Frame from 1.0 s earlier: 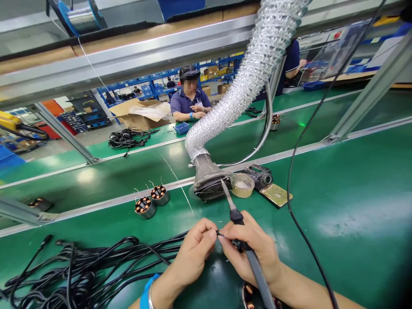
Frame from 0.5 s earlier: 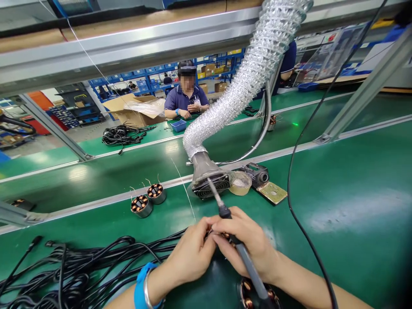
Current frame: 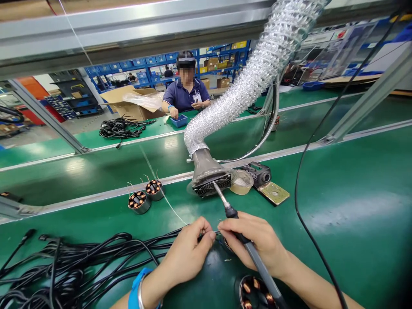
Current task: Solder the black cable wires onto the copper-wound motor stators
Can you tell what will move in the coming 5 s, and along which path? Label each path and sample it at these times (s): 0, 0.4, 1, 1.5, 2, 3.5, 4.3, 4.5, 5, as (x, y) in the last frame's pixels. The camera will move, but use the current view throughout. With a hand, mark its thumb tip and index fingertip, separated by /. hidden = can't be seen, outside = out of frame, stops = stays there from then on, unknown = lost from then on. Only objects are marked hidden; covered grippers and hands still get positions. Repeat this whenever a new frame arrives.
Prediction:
soldering iron: (248, 245) (243, 247) (292, 238) (287, 233) (286, 235) (285, 252) (254, 243) (252, 245) (247, 251)
thin silver solder wire: (161, 192) (168, 184) (164, 180) (164, 178) (164, 177) (164, 176) (170, 175) (167, 177) (165, 178)
left hand: (214, 232)/(210, 241) (217, 227)/(211, 237) (212, 217)/(211, 226) (213, 219)/(213, 229) (214, 217)/(214, 228) (214, 219)/(215, 230) (222, 224)/(218, 237) (223, 224)/(217, 234) (220, 223)/(212, 232)
right hand: (226, 230)/(220, 228) (228, 230)/(216, 228) (261, 228)/(253, 216) (257, 225)/(250, 220) (257, 229)/(250, 221) (260, 243)/(249, 230) (235, 226)/(226, 226) (236, 230)/(226, 227) (233, 229)/(221, 224)

